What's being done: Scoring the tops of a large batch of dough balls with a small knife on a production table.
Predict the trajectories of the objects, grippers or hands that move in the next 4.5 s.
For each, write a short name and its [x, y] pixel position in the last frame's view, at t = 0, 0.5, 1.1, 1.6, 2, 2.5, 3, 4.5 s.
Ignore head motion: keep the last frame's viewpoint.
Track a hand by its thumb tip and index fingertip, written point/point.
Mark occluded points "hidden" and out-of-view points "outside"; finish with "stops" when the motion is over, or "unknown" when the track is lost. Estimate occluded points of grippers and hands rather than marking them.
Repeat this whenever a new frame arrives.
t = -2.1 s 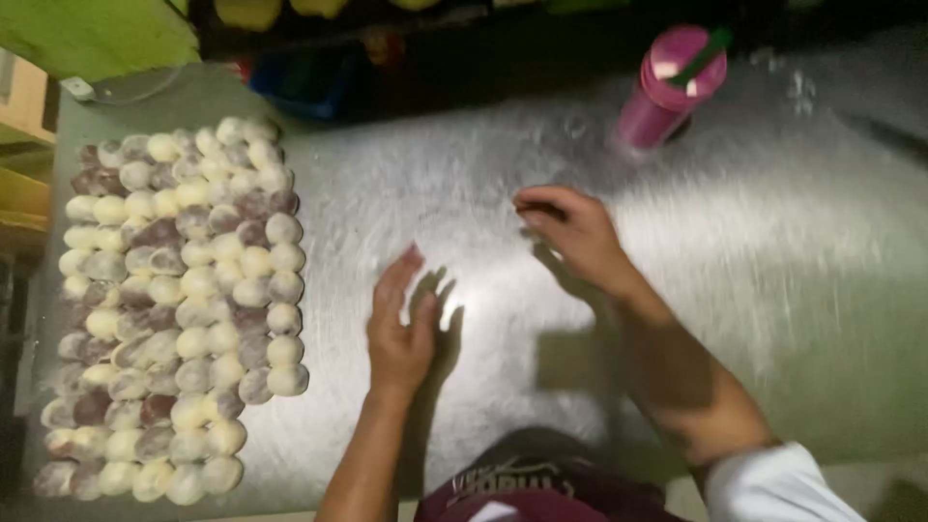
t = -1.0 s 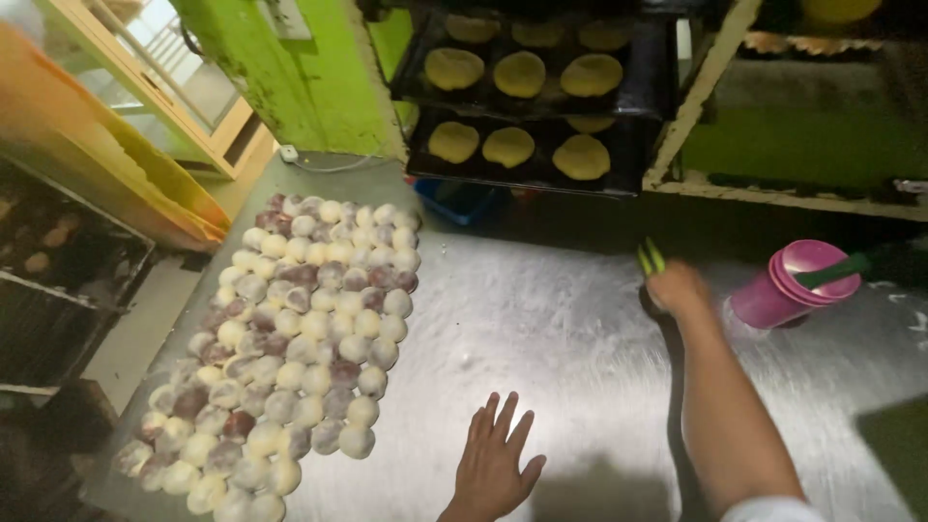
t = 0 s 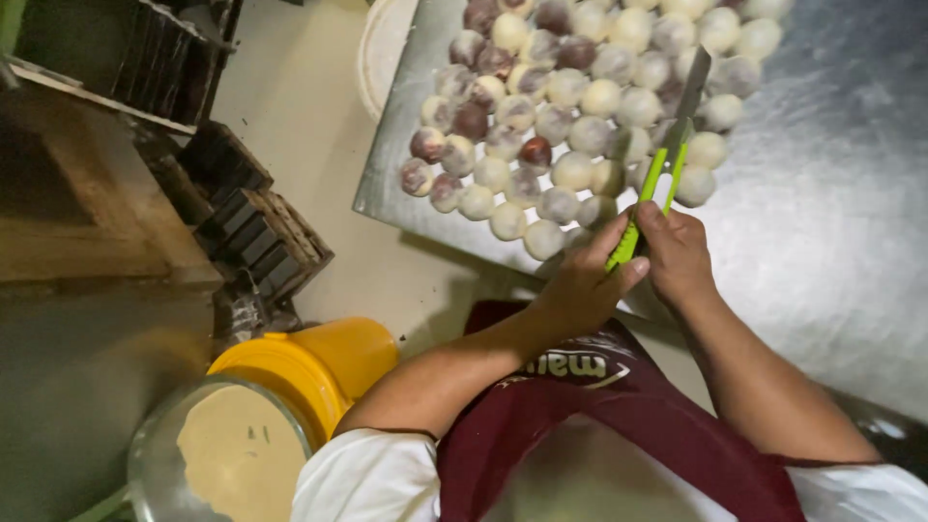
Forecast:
green utility knife: [663, 162] [515, 148] [426, 179] [445, 204] [447, 179] [464, 109] [466, 50] outside
left hand: [644, 262]/[636, 209] [472, 223]/[498, 202] [404, 193]/[396, 169] [413, 189]/[403, 157] [431, 154]/[424, 140] [441, 111]/[436, 93] [463, 64]/[461, 40] outside
right hand: [644, 204]/[625, 226] [485, 167]/[482, 159] [418, 237]/[428, 187] [430, 254]/[447, 201] [433, 240]/[449, 187] [448, 173]/[468, 117] [452, 112]/[471, 57] outside

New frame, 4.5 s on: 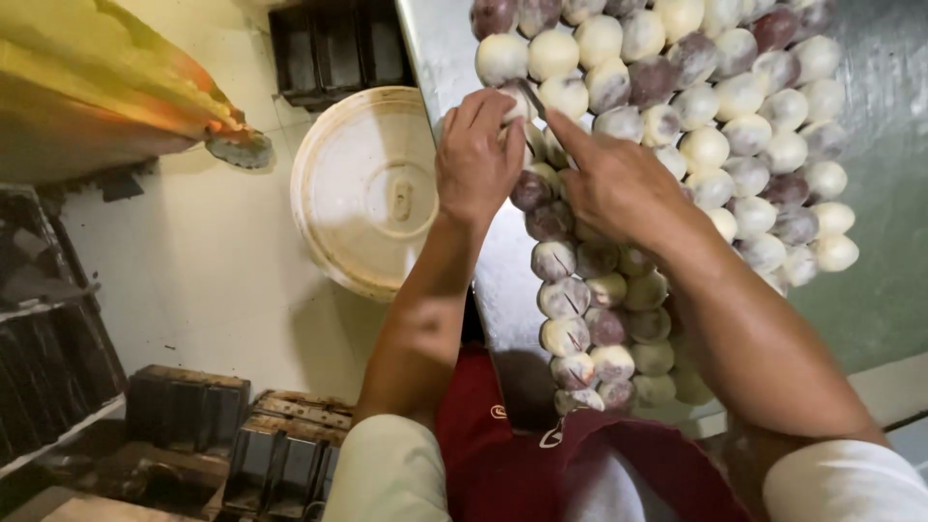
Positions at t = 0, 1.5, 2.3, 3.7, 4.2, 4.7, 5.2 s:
green utility knife: [539, 109] [793, 275] [633, 393] [667, 307] [630, 228] [628, 224] [621, 133]
left hand: [516, 118]/[514, 104] [450, 70]/[442, 44] [623, 411]/[620, 418] [597, 285]/[591, 287] [599, 246]/[598, 237] [579, 204]/[577, 204] [566, 139]/[560, 116]
right hand: [572, 176]/[549, 113] [787, 318]/[805, 233] [668, 448]/[647, 402] [707, 364]/[669, 298] [675, 287]/[634, 222] [672, 281]/[637, 221] [658, 189]/[623, 127]

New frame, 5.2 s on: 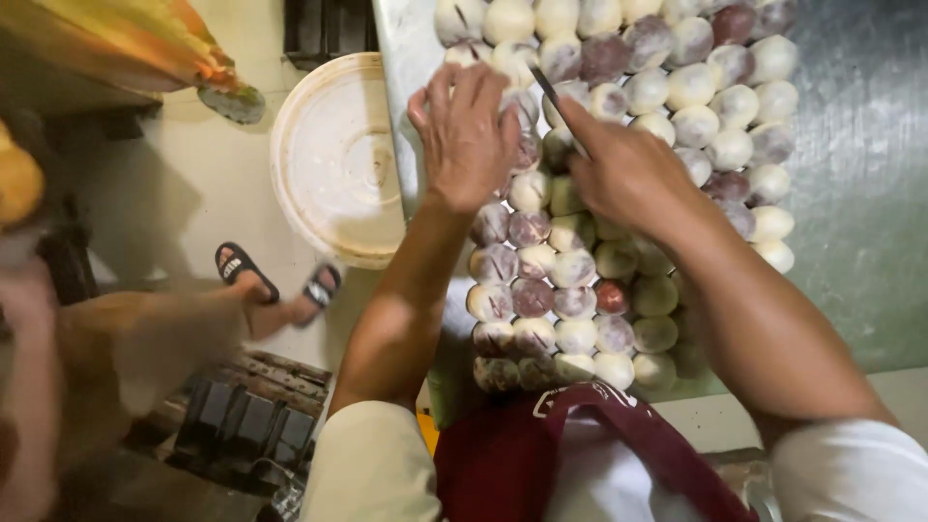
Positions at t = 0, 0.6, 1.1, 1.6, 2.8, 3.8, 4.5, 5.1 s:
green utility knife: [555, 101] [544, 42] [655, 129] [782, 228] [588, 343] [611, 258] [594, 166] [611, 142]
left hand: [512, 108]/[508, 84] [493, 44]/[495, 23] outside [487, 51]/outside [583, 371]/[577, 367] [583, 292]/[573, 261] [571, 219]/[570, 178] [575, 160]/[561, 126]
right hand: [583, 160]/[561, 98] [583, 113]/[559, 43] outside [770, 257]/[782, 169] [631, 400]/[605, 352] [657, 314]/[626, 261] [630, 232]/[607, 169] [647, 207]/[621, 147]

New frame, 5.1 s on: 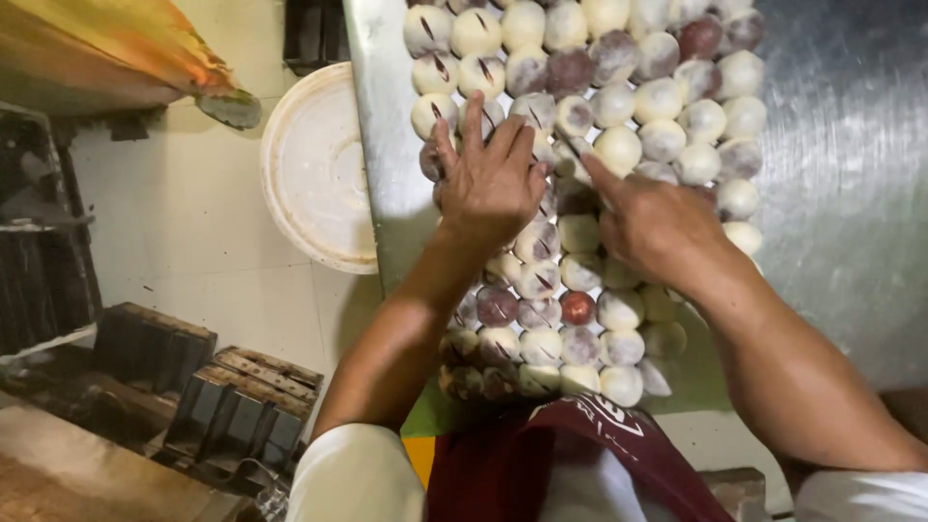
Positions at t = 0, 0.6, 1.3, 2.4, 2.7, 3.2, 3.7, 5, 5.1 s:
green utility knife: [576, 151] [533, 42] outside [587, 380] [615, 368] [590, 307] [621, 292] [591, 128] [611, 152]
left hand: [542, 169]/[531, 134] [529, 80]/[515, 34] outside [574, 412]/[581, 393] [578, 408]/[578, 390] [596, 355]/[580, 308] [590, 303]/[583, 272] [590, 175]/[573, 123] [581, 172]/[574, 116]
right hand: [610, 216]/[587, 156] [582, 110]/[544, 48] outside [637, 436]/[607, 390] [667, 434]/[634, 381] [630, 362]/[599, 306] [666, 363]/[636, 298] [622, 199]/[605, 136] [648, 225]/[628, 162]

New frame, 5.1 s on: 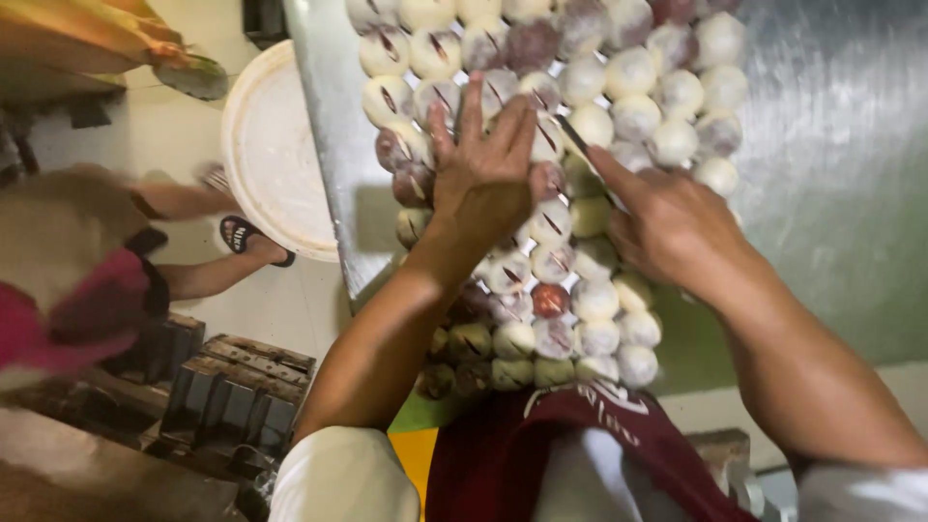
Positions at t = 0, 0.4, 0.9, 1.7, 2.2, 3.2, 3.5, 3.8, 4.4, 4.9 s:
green utility knife: [577, 141] [583, 88] outside [809, 95] [649, 347] [611, 304] [629, 280] [634, 261] [642, 219] [604, 81]
left hand: [545, 164]/[535, 103] [540, 110]/[537, 49] [535, 36]/outside outside [572, 396]/[564, 382] [623, 355]/[597, 303] [622, 330]/[597, 275] [615, 301]/[593, 246] [604, 227]/[584, 180] [602, 155]/[581, 93]
right hand: [617, 218]/[595, 151] [613, 162]/[594, 94] [573, 50]/outside [793, 132]/[814, 14] [692, 391]/[664, 353] [649, 359]/[624, 304] [669, 342]/[643, 281] [667, 329]/[645, 261] [678, 286]/[652, 225] [630, 164]/[615, 89]

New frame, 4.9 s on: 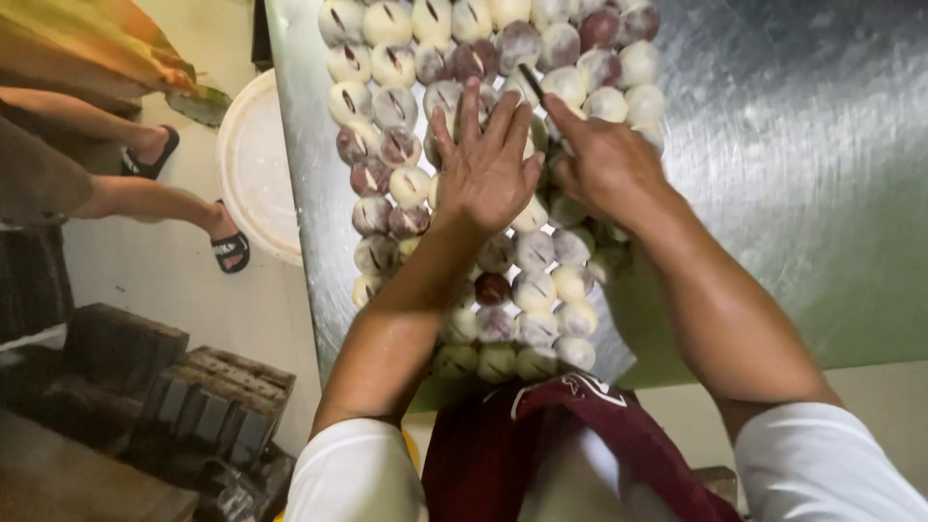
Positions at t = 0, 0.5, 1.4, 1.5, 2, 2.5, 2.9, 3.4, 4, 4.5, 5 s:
green utility knife: [538, 90] [546, 76] outside outside [775, 256] [589, 339] [632, 370] [614, 311] [613, 276] [601, 205] [586, 139]
left hand: [540, 155]/[523, 102] [533, 99]/[510, 52] outside outside [503, 227]/[507, 187] [572, 382]/[576, 367] [578, 388]/[577, 364] [594, 351]/[569, 305] [588, 288]/[568, 242] [589, 243]/[569, 192] [588, 176]/[564, 126]
right hand: [563, 163]/[549, 98] [588, 139]/[557, 79] outside outside [770, 267]/[770, 197] [639, 390]/[609, 350] [684, 421]/[645, 377] [652, 359]/[622, 314] [659, 332]/[623, 278] [632, 253]/[606, 189] [622, 205]/[599, 146]

